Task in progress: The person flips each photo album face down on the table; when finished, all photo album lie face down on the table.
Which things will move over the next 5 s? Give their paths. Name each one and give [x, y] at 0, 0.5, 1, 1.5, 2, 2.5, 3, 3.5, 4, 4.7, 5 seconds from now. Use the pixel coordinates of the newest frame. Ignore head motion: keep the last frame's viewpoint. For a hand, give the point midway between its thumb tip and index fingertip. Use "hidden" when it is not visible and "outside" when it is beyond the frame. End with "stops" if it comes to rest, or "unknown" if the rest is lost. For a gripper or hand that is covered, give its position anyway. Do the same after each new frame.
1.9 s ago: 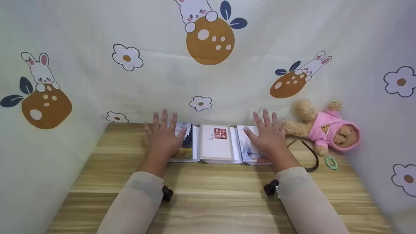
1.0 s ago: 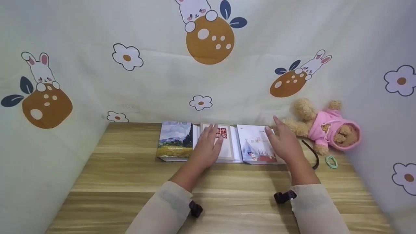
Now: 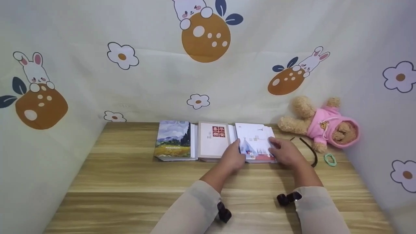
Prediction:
white photo album with blue spine: [255, 142] [256, 138] [256, 134] [257, 134] [261, 133] [260, 135] [258, 141] stops
left hand: [238, 148] [243, 141] [251, 133] [251, 134] [255, 133] [260, 147] [254, 154] [251, 151] [208, 135] [196, 140] [194, 144]
right hand: [266, 144] [260, 144] [258, 128] [260, 129] [265, 129] [268, 134] [270, 143] [270, 139] [239, 131] [223, 138] [220, 143]

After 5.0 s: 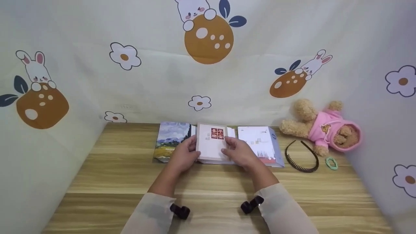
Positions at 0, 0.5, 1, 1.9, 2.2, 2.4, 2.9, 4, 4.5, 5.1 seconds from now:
left hand: [195, 146] [197, 137] [210, 136] [210, 138] [214, 146] [214, 152] [212, 156] [169, 131] [154, 139] [151, 137]
right hand: [221, 145] [218, 142] [217, 129] [220, 132] [224, 136] [224, 138] [227, 144] [204, 137] [182, 138] [173, 141]

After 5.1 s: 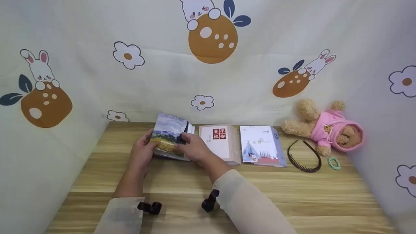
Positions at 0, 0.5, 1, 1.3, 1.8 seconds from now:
left hand: [154, 136] [159, 126] [163, 130] [164, 130] [171, 140]
right hand: [175, 140] [170, 123] [172, 125] [175, 125] [183, 133]

